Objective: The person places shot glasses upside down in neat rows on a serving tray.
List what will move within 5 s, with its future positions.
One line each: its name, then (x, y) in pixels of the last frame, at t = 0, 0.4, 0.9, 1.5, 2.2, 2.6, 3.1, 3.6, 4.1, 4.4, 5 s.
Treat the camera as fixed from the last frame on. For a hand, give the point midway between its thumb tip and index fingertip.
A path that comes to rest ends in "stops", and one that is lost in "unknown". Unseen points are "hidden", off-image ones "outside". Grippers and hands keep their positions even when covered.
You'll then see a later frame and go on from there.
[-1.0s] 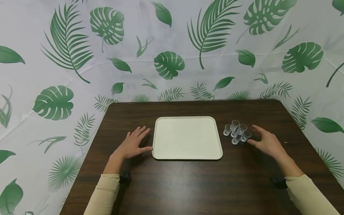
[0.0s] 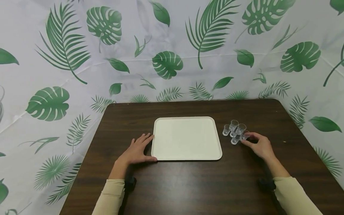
clear shot glass: (245, 137) (250, 134) (234, 117) (190, 128) (164, 133) (158, 134) stops
right hand: (245, 137) (251, 135) (238, 118) (189, 128) (164, 132) (158, 132) (159, 133) (165, 131) (183, 121) (216, 111) (249, 125)

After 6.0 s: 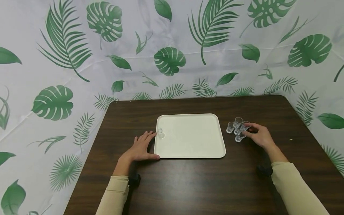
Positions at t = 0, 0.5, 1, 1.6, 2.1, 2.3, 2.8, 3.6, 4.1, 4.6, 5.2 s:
clear shot glass: (245, 127) (245, 126) (247, 126) (253, 120) (246, 110) (235, 112) (202, 123) (176, 132) (169, 132) stops
right hand: (244, 128) (246, 127) (247, 127) (253, 123) (249, 111) (238, 110) (201, 122) (176, 130) (169, 130) stops

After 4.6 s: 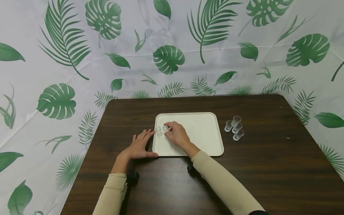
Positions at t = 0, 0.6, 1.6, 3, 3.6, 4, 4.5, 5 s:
clear shot glass: (236, 121) (236, 121) hidden (236, 121) (238, 120) (244, 115) (251, 111) (226, 104)
right hand: (166, 129) (169, 129) (227, 103) (236, 122) (239, 121) (244, 117) (252, 110) (229, 102)

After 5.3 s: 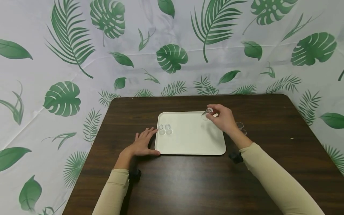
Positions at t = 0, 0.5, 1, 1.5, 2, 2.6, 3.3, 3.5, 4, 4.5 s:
clear shot glass: (207, 112) (188, 128) (182, 128) (176, 129) stops
right hand: (209, 111) (189, 126) (182, 127) (177, 128) (176, 128) (181, 130) (225, 112) (250, 115) (245, 134) (240, 135)

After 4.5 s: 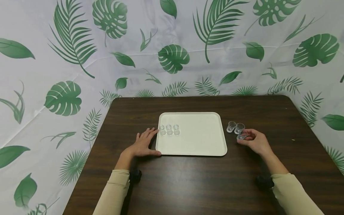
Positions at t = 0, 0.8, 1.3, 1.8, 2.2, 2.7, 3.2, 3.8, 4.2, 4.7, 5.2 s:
clear shot glass: (242, 137) (243, 138) (245, 137) (246, 125) (231, 120) (213, 122) (198, 128) (187, 128) stops
right hand: (241, 136) (241, 138) (244, 137) (246, 127) (234, 119) (213, 121) (198, 126) (188, 127) (185, 127) (185, 127) (192, 125)

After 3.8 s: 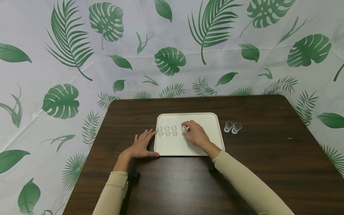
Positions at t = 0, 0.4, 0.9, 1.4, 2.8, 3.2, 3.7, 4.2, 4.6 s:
right hand: (184, 129) (182, 129) (182, 128) (188, 127) (240, 129) (237, 131) (237, 131) (238, 130) (240, 129)

